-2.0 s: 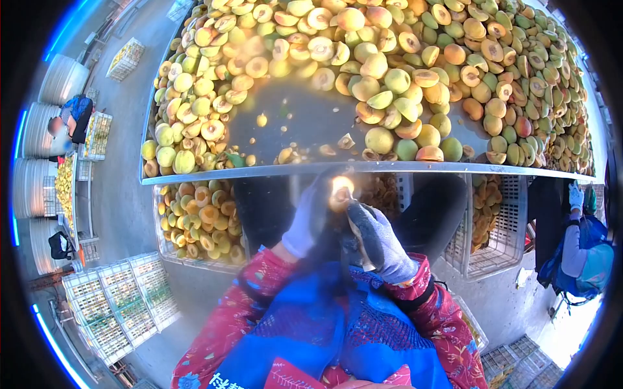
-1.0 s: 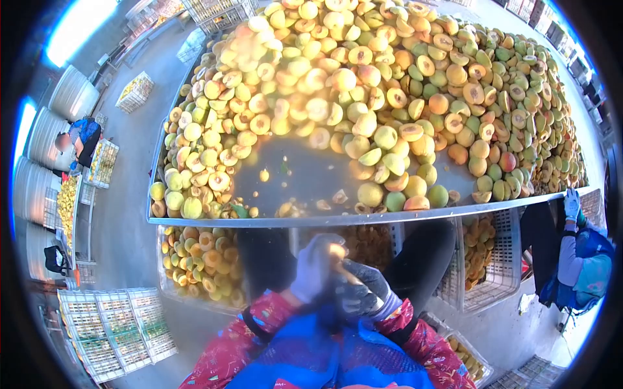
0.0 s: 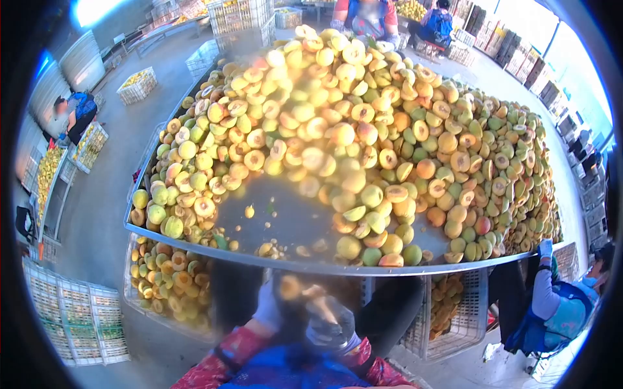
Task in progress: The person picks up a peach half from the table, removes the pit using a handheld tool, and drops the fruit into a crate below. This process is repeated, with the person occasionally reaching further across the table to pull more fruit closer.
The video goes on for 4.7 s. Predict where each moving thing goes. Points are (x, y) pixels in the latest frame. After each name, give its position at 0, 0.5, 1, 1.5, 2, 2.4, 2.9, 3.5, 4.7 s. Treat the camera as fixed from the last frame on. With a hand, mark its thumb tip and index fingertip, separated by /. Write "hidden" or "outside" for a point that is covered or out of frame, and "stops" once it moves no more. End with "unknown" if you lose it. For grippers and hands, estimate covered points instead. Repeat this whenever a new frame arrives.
pitting tool with wooden handle and metal loop: (324, 307) (394, 253) (374, 122) (358, 191) (330, 290) (308, 310) (305, 311) stops
orange-yellow peach half: hidden hidden hidden hidden (276, 249) (284, 284) (295, 296) (298, 296) (300, 292)
left hand: (304, 299)/(293, 281) (266, 166)/(260, 145) (337, 123)/(335, 104) (287, 208)/(281, 192) (275, 263)/(275, 227) (288, 288)/(285, 267) (296, 298)/(300, 289) (295, 297)/(295, 289) (304, 297)/(301, 285)
right hand: (329, 296)/(319, 310) (381, 263)/(387, 251) (367, 121)/(373, 115) (322, 180)/(324, 175) (322, 301)/(324, 300) (306, 319)/(311, 312) (301, 319)/(310, 315) (297, 324)/(301, 316) (307, 301)/(299, 317)

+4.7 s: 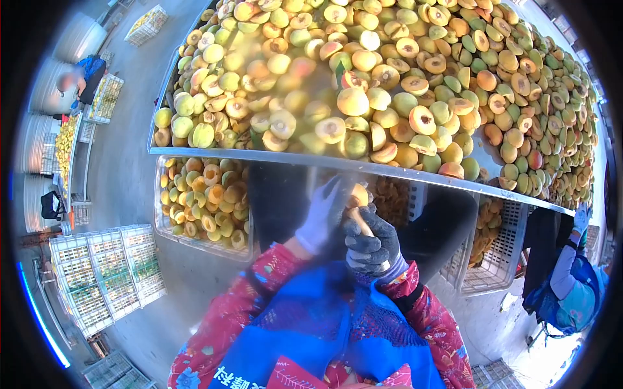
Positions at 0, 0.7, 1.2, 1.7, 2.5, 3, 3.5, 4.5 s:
pitting tool with wooden handle and metal loop: (360, 222) (377, 227) (357, 208) (381, 204) (366, 220) (373, 226) (382, 234) (382, 227)
pale yellow peach half: (282, 124) (282, 124) (320, 166) (355, 192) (360, 202) (364, 201) (373, 204) hidden
left hand: (361, 203)/(359, 187) (285, 126)/(269, 100) (326, 172)/(327, 158) (358, 197)/(353, 175) (354, 199)/(357, 190) (359, 199)/(362, 189) (364, 201)/(372, 187) (281, 139)/(260, 136)
right hand: (366, 208)/(357, 228) (386, 213)/(359, 217) (352, 219)/(350, 221) (367, 208)/(370, 204) (363, 235)/(365, 225) (366, 230)/(360, 233) (384, 216)/(376, 234) (388, 213)/(369, 207)

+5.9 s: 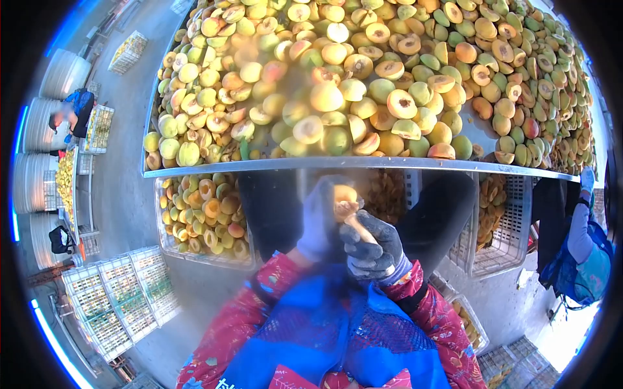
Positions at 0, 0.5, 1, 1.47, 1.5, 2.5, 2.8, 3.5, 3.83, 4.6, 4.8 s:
pitting tool with wooden handle and metal loop: (359, 229) (382, 200) (370, 193) (374, 190) (374, 190) (364, 216) (370, 213) (384, 201) (382, 205) (359, 197) (356, 201)
yellow peach half: (309, 129) (309, 129) (316, 144) (346, 183) (346, 183) (355, 186) (359, 187) hidden hidden hidden hidden
yellow-green peach half: hidden hidden hidden (294, 148) (294, 148) (294, 148) (294, 148) (299, 145) (302, 143) (345, 182) (348, 185)
left hand: (344, 196)/(343, 184) (289, 138)/(277, 122) (321, 151)/(306, 132) (344, 189)/(346, 175) (344, 190)/(345, 176) (349, 191)/(350, 172) (357, 184)/(357, 170) (312, 148)/(292, 133) (309, 149)/(297, 126) (348, 183)/(340, 166) (342, 182)/(341, 172)
right hand: (362, 212)/(359, 234) (386, 188)/(374, 207) (359, 197)/(357, 199) (358, 195)/(366, 187) (358, 196)/(366, 188) (356, 221)/(349, 230) (371, 198)/(366, 213) (391, 188)/(365, 198) (386, 189)/(366, 206) (356, 217)/(357, 201) (352, 226)/(353, 204)

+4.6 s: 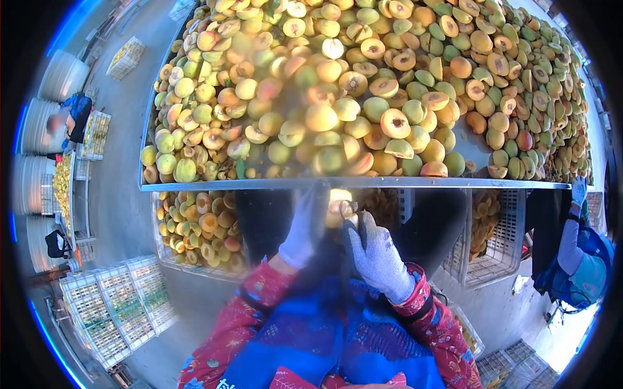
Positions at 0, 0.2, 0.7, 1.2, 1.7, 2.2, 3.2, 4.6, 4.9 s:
pitting tool with wooden handle and metal loop: (351, 219) (349, 222) (364, 217) (354, 221) (356, 234) (357, 242) (346, 219) (370, 232) (370, 223)
yellow-green peach half: (338, 206) (341, 206) (341, 201) (346, 208) (350, 213) (348, 216) hidden hidden hidden
yellow-green peach half: (329, 160) (329, 160) (329, 160) (329, 160) (329, 160) (329, 160) (296, 170) (228, 208) hidden
left hand: (341, 208)/(334, 191) (336, 205)/(335, 195) (333, 190)/(343, 179) (344, 207)/(343, 191) (350, 211)/(354, 189) (349, 207)/(351, 200) (278, 152)/(302, 152) (236, 201)/(229, 197) (297, 144)/(286, 130)
right hand: (349, 239)/(350, 223) (345, 247)/(346, 225) (356, 223)/(357, 223) (347, 241)/(347, 232) (345, 253)/(344, 235) (361, 225)/(356, 247) (342, 233)/(341, 233) (375, 215)/(365, 236) (373, 207)/(367, 228)

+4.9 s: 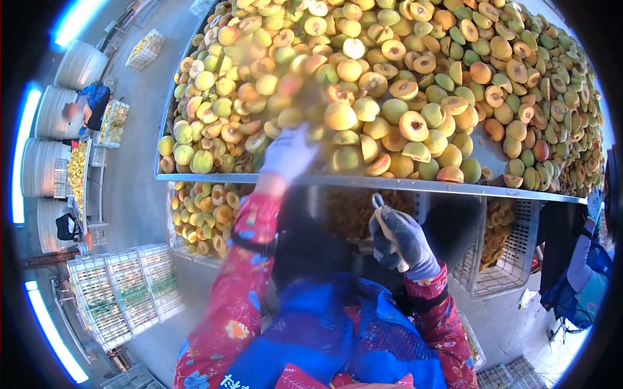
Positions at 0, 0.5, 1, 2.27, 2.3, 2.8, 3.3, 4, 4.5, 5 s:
pitting tool with wooden handle and metal loop: (384, 224) (376, 213) (355, 234) (363, 270) (362, 270) (356, 258) (375, 241) (364, 249) (349, 249) (349, 242)
yellow peach half: hidden (344, 201) (340, 221) (358, 236) (358, 236) (352, 223) (222, 220) hidden hidden hidden
left hand: (315, 142)/(305, 127) (344, 226)/(348, 176) (336, 211)/(346, 196) (355, 233)/(357, 219) (355, 234)/(357, 220) (354, 224)/(352, 212) (235, 225)/(220, 212) (237, 247)/(220, 239) (222, 205)/(218, 192) (179, 233)/(174, 238)
right hand: (388, 208)/(380, 229) (364, 217)/(364, 216) (351, 247)/(359, 239) (357, 242)/(351, 258) (357, 242)/(351, 259) (356, 235)/(344, 255) (382, 226)/(360, 219) (368, 229)/(346, 246) (356, 232)/(332, 248) (356, 229)/(335, 242)

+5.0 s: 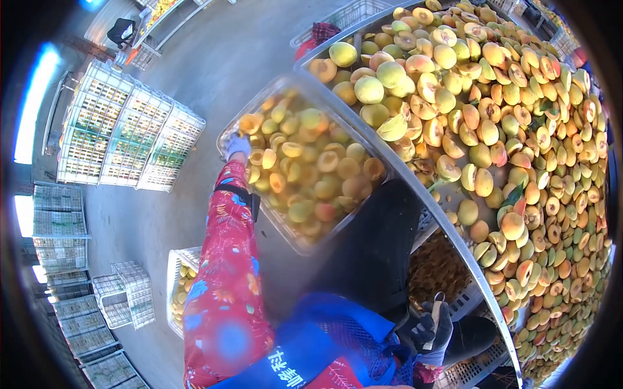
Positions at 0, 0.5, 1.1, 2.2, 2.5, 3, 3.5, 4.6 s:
pitting tool with wooden handle and metal loop: (436, 313) (443, 318) (473, 308) (457, 314) (451, 312) (453, 311) (457, 319) (453, 318)
orange-yellow peach half: hidden hidden (484, 246) (468, 302) (464, 303) (472, 306) (468, 300) (475, 320)
left hand: (246, 136)/(234, 134) (470, 183)/(475, 157) (485, 246)/(488, 236) (478, 304)/(474, 291) (466, 311)/(471, 289) (477, 311)/(481, 297) (472, 305)/(480, 287) (481, 325)/(486, 308)
right hand: (447, 307)/(426, 304) (452, 306)/(435, 308) (465, 316)/(464, 314) (450, 323)/(457, 315) (443, 322)/(450, 312) (443, 320)/(444, 318) (449, 327)/(449, 322) (440, 331)/(451, 317)

